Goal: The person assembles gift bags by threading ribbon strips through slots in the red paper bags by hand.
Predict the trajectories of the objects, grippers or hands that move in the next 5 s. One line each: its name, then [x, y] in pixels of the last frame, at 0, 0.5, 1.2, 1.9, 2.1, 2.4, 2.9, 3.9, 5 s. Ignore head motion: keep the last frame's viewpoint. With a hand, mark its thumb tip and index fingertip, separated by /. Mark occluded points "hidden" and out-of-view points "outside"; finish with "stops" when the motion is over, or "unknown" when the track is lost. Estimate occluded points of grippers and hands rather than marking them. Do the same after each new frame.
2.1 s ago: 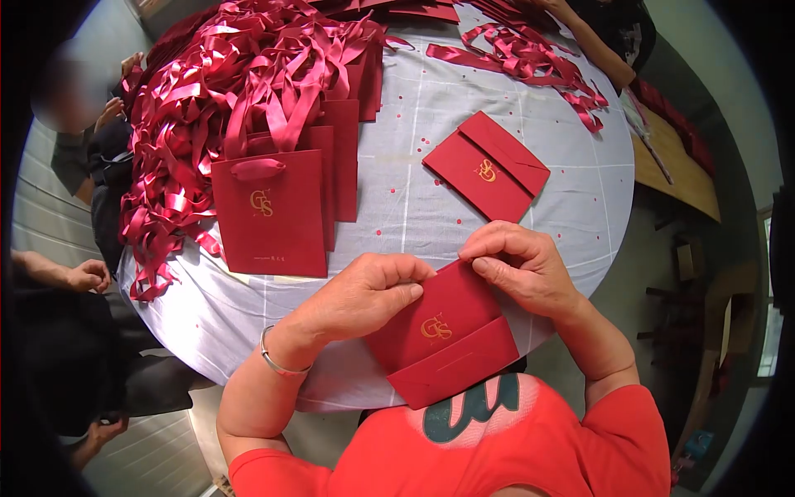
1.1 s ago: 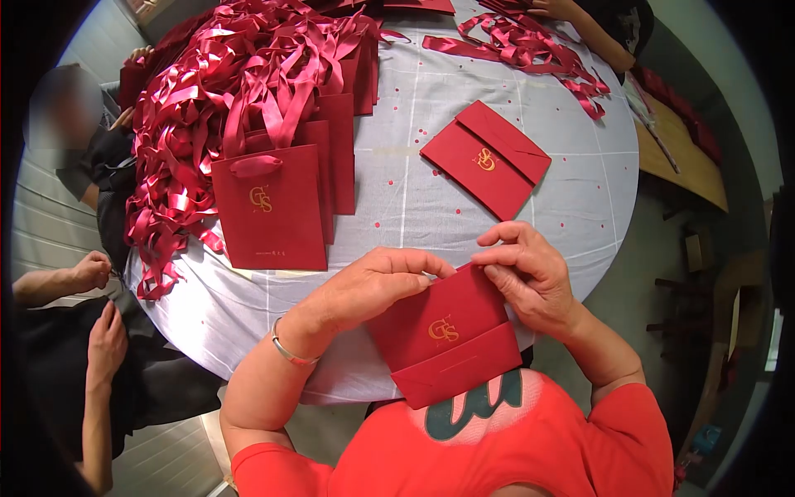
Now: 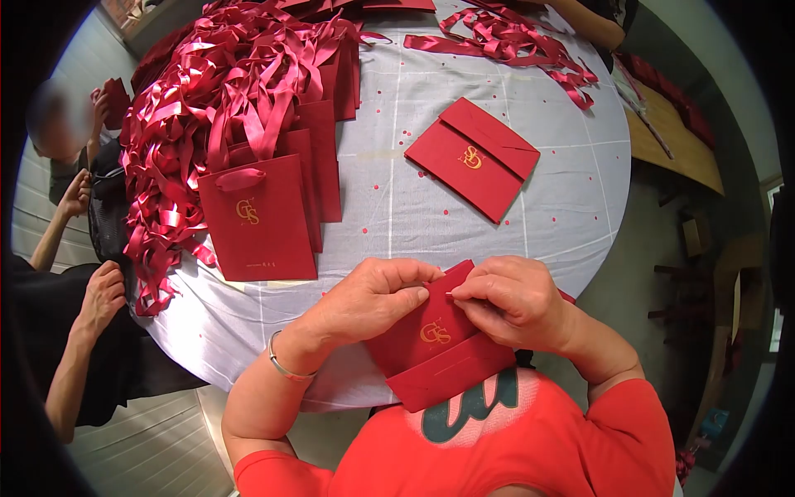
red paper gift bag with gold logo: [440, 337] [437, 340] [439, 350] [452, 350] [454, 349] [446, 341] [441, 342] [437, 345] [438, 339]
red satin ribbon strip: [566, 297] [565, 302] [497, 304] [476, 309] [471, 302] [469, 291] [487, 297] [453, 320] [434, 260]
left hand: [425, 293]/[447, 283] [423, 295]/[442, 286] [445, 307]/[429, 294] [447, 311]/[433, 301] [449, 307]/[435, 297] [441, 296]/[428, 282] [439, 287]/[431, 278] [434, 285]/[423, 280] [391, 307]/[399, 308]
right hand: [467, 299]/[465, 293] [460, 293]/[462, 291] [445, 274]/[444, 267] [433, 242]/[424, 222] [438, 220]/[429, 203] [499, 289]/[505, 271] [547, 311]/[541, 289] [535, 348]/[510, 337] [461, 273]/[449, 260]

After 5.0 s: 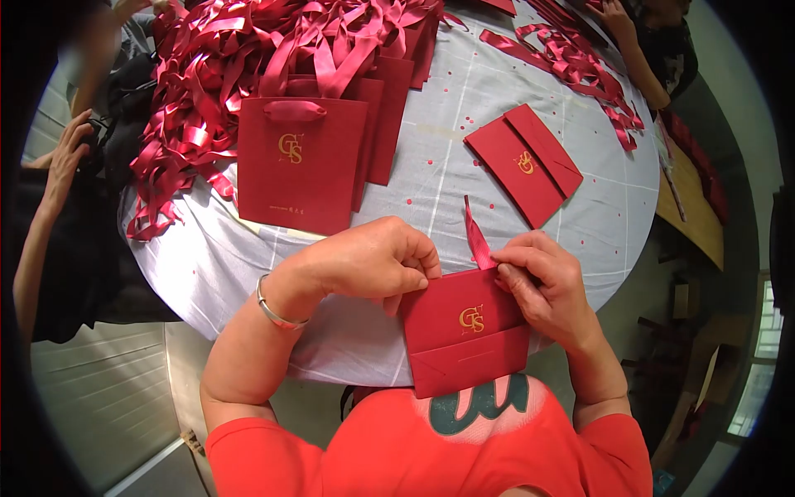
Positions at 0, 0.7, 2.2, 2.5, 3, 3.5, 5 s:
red paper gift bag with gold logo: [466, 329] [456, 331] [494, 348] [494, 350] [492, 346] [489, 344] [418, 300]
red satin ribbon strip: [481, 248] [478, 248] [516, 326] [506, 337] [479, 328] [489, 317] [491, 285]
left hand: [424, 286]/[431, 289] [422, 284]/[431, 287] [451, 315]/[467, 309] [452, 313]/[464, 308] [445, 312]/[454, 305] [450, 287]/[458, 274] [448, 353]/[422, 248]
right hand: [502, 269]/[497, 252] [457, 301]/[453, 296] [460, 297]/[434, 281] [452, 304]/[435, 278] [473, 206]/[481, 190] [539, 293]/[539, 281] [527, 269]/[531, 261]

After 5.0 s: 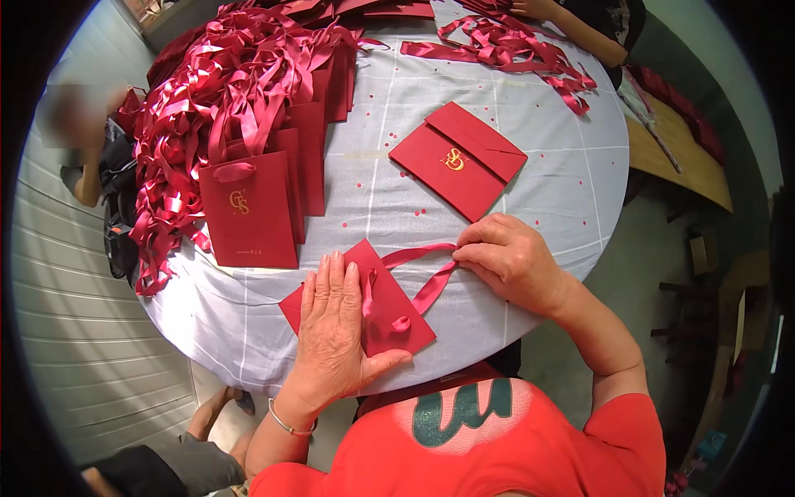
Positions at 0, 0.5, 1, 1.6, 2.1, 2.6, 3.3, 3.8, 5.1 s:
red paper gift bag with gold logo: [360, 311] [358, 313] [358, 316] [351, 311] [409, 320] [417, 318] [409, 317] [418, 319] [415, 322]
red satin ribbon strip: [429, 286] [429, 287] [429, 288] [414, 318] [375, 231] [366, 227] [374, 215] [382, 216] [381, 224]
red satin ribbon strip: hidden hidden hidden hidden hidden hidden [483, 92] [493, 192] [486, 193]
left hand: [405, 358]/[351, 264] [410, 358]/[350, 265] [407, 356]/[351, 267] [402, 374]/[376, 320] [340, 310]/[336, 287] [390, 294]/[368, 283] [399, 283]/[397, 259] [404, 272]/[402, 256] [413, 271]/[407, 272]
right hand: [465, 263]/[464, 255] [470, 261]/[466, 251] [482, 236]/[480, 229] [482, 327]/[477, 327] [405, 127]/[396, 115] [504, 78]/[502, 71] [477, 138]/[481, 132] [451, 294]/[453, 282] [442, 284]/[441, 271]

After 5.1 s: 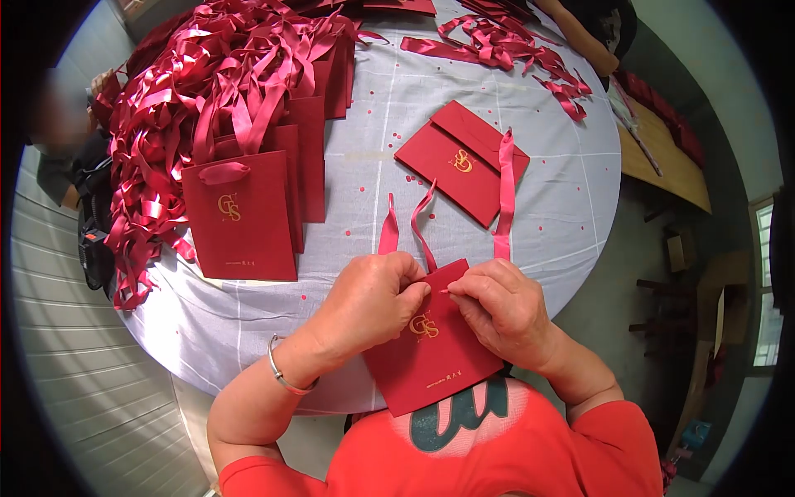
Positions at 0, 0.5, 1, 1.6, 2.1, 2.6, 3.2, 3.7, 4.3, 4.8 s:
red paper gift bag with gold logo: [431, 337] [432, 337] [429, 345] [425, 364] [432, 369] stops
red satin ribbon strip: [390, 234] [393, 235] [387, 238] [389, 245] [397, 257] [402, 257] stops
red satin ribbon strip: [506, 205] [506, 206] [505, 210] [493, 198] [495, 188] [500, 206] [475, 298] [478, 288] [499, 282] [511, 348]
left hand: [425, 284]/[417, 284] [426, 282]/[421, 280] [426, 288]/[418, 288] [443, 311]/[428, 299] [456, 318]/[438, 302] [449, 318]/[434, 309] [449, 320]/[434, 309] [449, 314]/[433, 311] [444, 313]/[430, 310] [442, 306]/[428, 303]
right hand: [457, 297]/[460, 285] [456, 293]/[459, 285] [444, 293]/[452, 289] [457, 316]/[459, 290] [453, 291]/[437, 287] [442, 286]/[444, 271] [455, 186]/[458, 183] [486, 226]/[503, 236] [554, 209]/[552, 217] [569, 375]/[599, 323]

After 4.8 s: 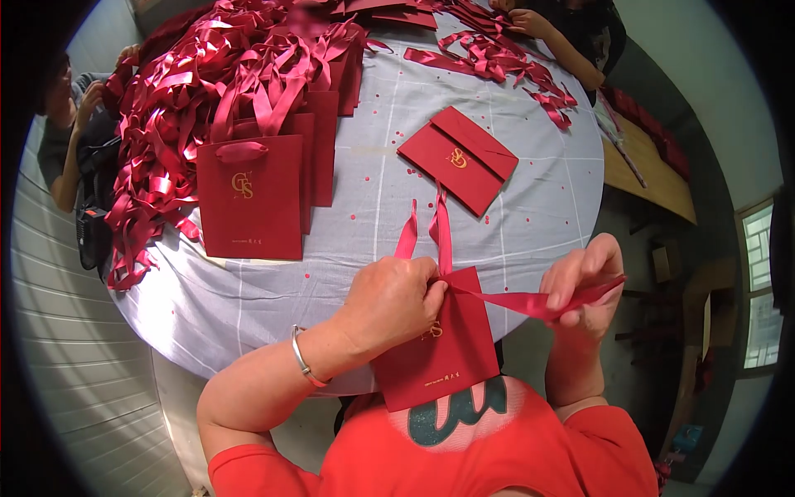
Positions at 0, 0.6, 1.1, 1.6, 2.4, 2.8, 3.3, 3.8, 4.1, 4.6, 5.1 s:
red paper gift bag with gold logo: [435, 340] [433, 342] [427, 338] [431, 328] [420, 330] [419, 332] [423, 341] stops
red satin ribbon strip: [407, 237] [404, 236] [399, 227] [399, 234] [397, 237] [397, 237] [396, 235] [391, 235] [398, 235] [395, 232] [386, 232]
red satin ribbon strip: [512, 301] [506, 323] [440, 249] [450, 234] [440, 236] [439, 236] [435, 223] [432, 215] [442, 225] [436, 221] [457, 326]
left hand: [442, 283]/[427, 282] [425, 285]/[428, 273] [402, 282]/[418, 282] [387, 295]/[397, 290] [378, 288]/[393, 291] [385, 290]/[396, 291] [375, 293]/[390, 295] [376, 291]/[390, 293] [383, 292]/[392, 294] [382, 300]/[392, 302] [377, 302]/[385, 305]
right hand: [567, 320]/[588, 276] [525, 373]/[566, 347] [441, 295]/[450, 281] [449, 277]/[460, 269] [415, 299]/[412, 291] [411, 297]/[410, 289] [401, 294]/[404, 291] [398, 299]/[401, 292] [405, 302]/[400, 295] [403, 305]/[394, 291] [398, 302]/[393, 293]

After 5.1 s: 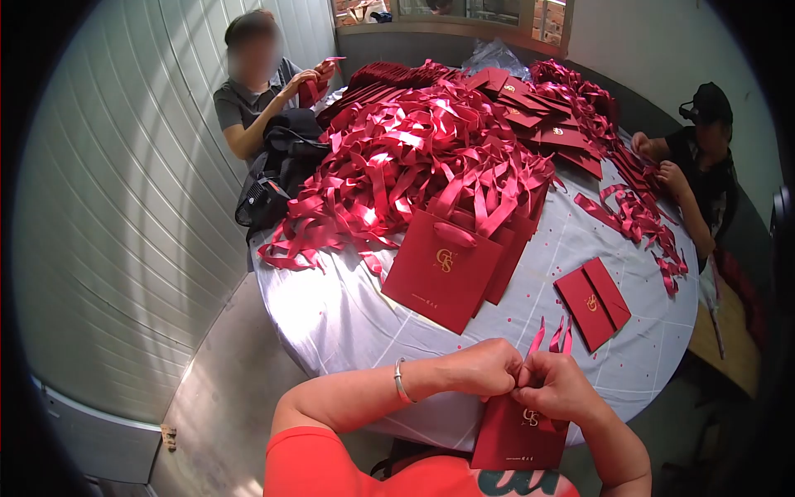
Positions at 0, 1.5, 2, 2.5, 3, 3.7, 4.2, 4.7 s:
red paper gift bag with gold logo: [523, 426] [522, 425] [535, 418] [551, 419] [551, 423] stops
red satin ribbon strip: [537, 339] [532, 347] [541, 347] [559, 329] [559, 330] [543, 365] [555, 329] [556, 330]
red satin ribbon strip: [553, 420] [564, 357] [548, 419] [560, 422] [558, 423] [556, 424] [558, 416] [558, 418]
left hand: [508, 384]/[511, 389] [512, 384]/[517, 384] [520, 382]/[528, 380] [528, 396]/[542, 384] [522, 410]/[543, 399] [517, 413]/[525, 406] [523, 408]/[531, 401] [522, 411]/[531, 403]
right hand: [521, 390]/[520, 383] [519, 397]/[516, 398] [559, 366]/[557, 362] [535, 384]/[532, 377] [532, 387]/[524, 377] [538, 372]/[539, 360] [532, 380]/[531, 371] [530, 387]/[529, 369]

